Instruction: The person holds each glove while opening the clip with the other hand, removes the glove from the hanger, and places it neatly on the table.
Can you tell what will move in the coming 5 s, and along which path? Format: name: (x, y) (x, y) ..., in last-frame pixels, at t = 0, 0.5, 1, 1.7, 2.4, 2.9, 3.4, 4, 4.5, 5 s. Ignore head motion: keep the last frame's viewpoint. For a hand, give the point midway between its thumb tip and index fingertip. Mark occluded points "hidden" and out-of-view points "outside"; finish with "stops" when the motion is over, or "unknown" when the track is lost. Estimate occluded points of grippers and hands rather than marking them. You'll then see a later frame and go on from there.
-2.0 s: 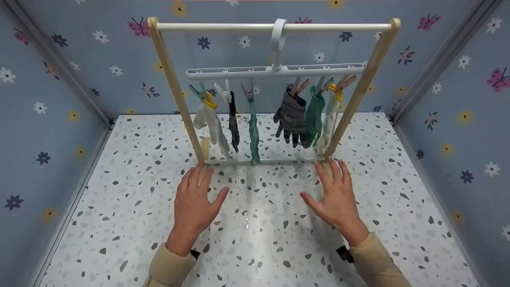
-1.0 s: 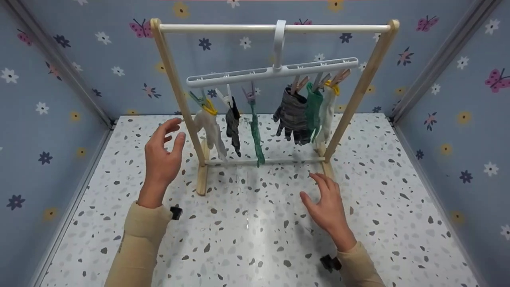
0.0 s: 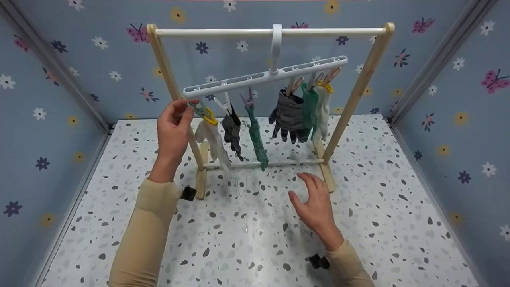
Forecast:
white glove with yellow cuff: (210, 138) (210, 138) (210, 138) (210, 138) (210, 155) (210, 156) (211, 157) (214, 162) (225, 168) (242, 177)
left hand: (188, 102) (189, 108) (188, 111) (193, 107) (197, 111) (195, 110) (196, 109) (196, 108) stops
right hand: (287, 179) (280, 173) (270, 174) (236, 154) (213, 133) (211, 133) (212, 135) (217, 139) (228, 144) (247, 154)

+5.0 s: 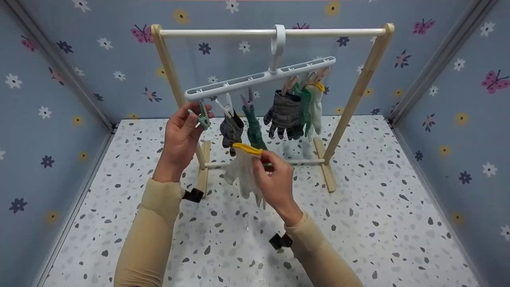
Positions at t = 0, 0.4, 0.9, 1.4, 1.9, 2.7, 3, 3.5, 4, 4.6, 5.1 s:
white glove with yellow cuff: (244, 172) (253, 181) (273, 190) (305, 203) (335, 217) (344, 213) (344, 214) (342, 215) (341, 215) (341, 214) (345, 215)
right hand: (248, 153) (258, 164) (282, 178) (316, 187) (348, 190) (355, 184) (353, 183) (349, 186) (352, 186) (355, 184) (347, 176)

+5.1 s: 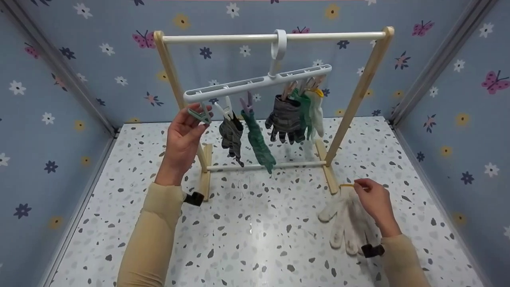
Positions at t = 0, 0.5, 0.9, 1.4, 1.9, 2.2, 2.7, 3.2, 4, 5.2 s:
dark grey striped glove: (231, 137) (231, 137) (231, 137) (231, 137) (231, 137) (231, 137) (243, 150) (235, 149) (240, 156) (293, 198)
left hand: (198, 113) (208, 109) (216, 106) (220, 109) stops
right hand: (349, 178) (332, 168) (314, 158) (288, 145) (255, 138) (239, 133) (239, 128) (242, 131) (244, 135) (290, 179)

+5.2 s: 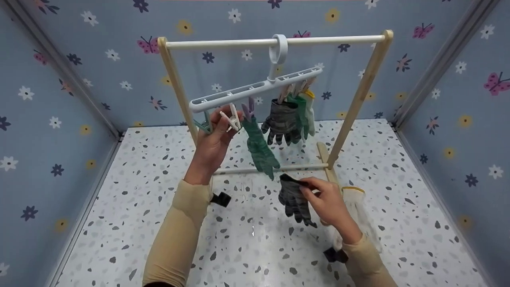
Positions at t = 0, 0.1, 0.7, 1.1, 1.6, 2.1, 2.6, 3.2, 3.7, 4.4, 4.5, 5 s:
dark grey striped glove: (295, 199) (297, 202) (305, 227) (310, 228) (318, 229) (318, 228) (309, 241) stops
left hand: (224, 110) (224, 110) (223, 110) (222, 111) (222, 110) (222, 111) (220, 108) (232, 106) (240, 101) stops
right hand: (293, 181) (297, 184) (302, 201) (309, 196) (315, 195) (320, 192) (314, 182) (293, 162) (276, 144) (252, 128) stops

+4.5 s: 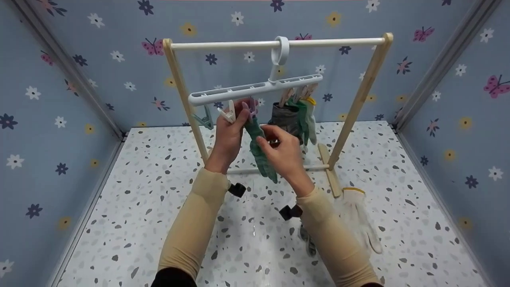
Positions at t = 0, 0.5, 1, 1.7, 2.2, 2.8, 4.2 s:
green glove: (259, 152) (258, 153) (258, 156) (267, 160) (278, 171) (286, 187) (287, 224)
right hand: (252, 129) (252, 129) (254, 129) (264, 138) (276, 148) (284, 164) (287, 198)

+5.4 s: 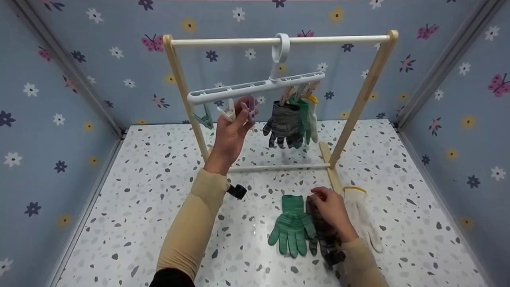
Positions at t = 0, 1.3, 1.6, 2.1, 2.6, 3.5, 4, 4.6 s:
dark grey striped glove: (284, 124) (284, 124) (284, 124) (284, 124) (281, 127) (281, 133) (281, 136) (278, 142)
left hand: (243, 103) (252, 116) (258, 115) (262, 110) (268, 110) (270, 114) (271, 118) (268, 125)
right hand: (305, 189) (302, 126) (296, 110) (287, 96) (281, 93) (280, 92) (282, 93) (285, 93)

